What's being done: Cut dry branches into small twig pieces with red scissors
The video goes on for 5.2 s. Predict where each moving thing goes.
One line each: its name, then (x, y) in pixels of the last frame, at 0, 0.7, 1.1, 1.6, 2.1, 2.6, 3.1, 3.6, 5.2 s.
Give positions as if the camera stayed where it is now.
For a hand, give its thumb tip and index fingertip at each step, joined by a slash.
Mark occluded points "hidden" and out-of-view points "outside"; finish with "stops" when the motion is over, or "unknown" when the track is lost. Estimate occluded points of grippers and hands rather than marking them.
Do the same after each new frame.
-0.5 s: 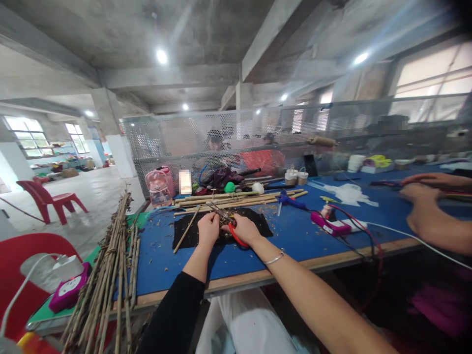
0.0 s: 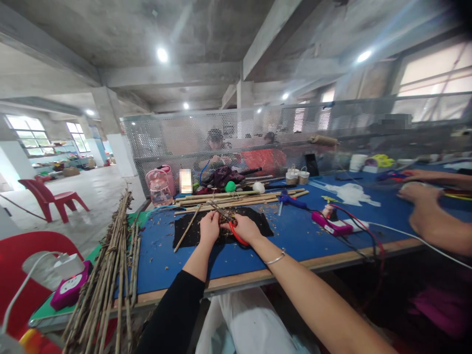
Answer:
red-handled scissors: (230, 224) (231, 222) (230, 222) (230, 224) (231, 223) (230, 223) (239, 216) (240, 213) (248, 209)
long thin dry branch: (187, 228) (187, 228) (187, 228) (187, 228) (187, 228) (187, 228) (190, 222) (205, 203) (224, 211)
left hand: (217, 213)/(222, 215) (217, 214)/(221, 217) (218, 217)/(223, 217) (216, 215)/(220, 219) (217, 215)/(222, 214) (216, 214)/(221, 216) (196, 217)/(194, 215) (204, 210)/(205, 208) (210, 202)/(213, 204)
right hand: (224, 226)/(233, 224) (224, 228)/(233, 219) (223, 229)/(233, 220) (224, 228)/(234, 224) (223, 228)/(233, 221) (224, 228)/(234, 225) (233, 217)/(241, 218) (236, 215)/(242, 218) (240, 220)/(241, 218)

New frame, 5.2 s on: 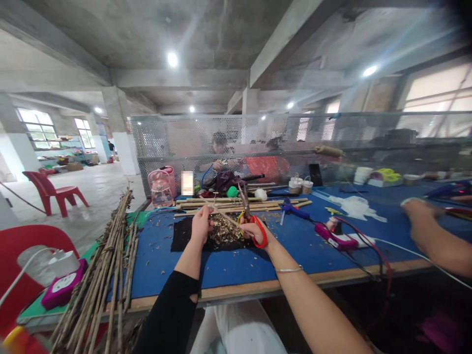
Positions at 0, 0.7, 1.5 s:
left hand: (211, 207)/(214, 208) (199, 213)/(200, 209) (206, 214)/(204, 217)

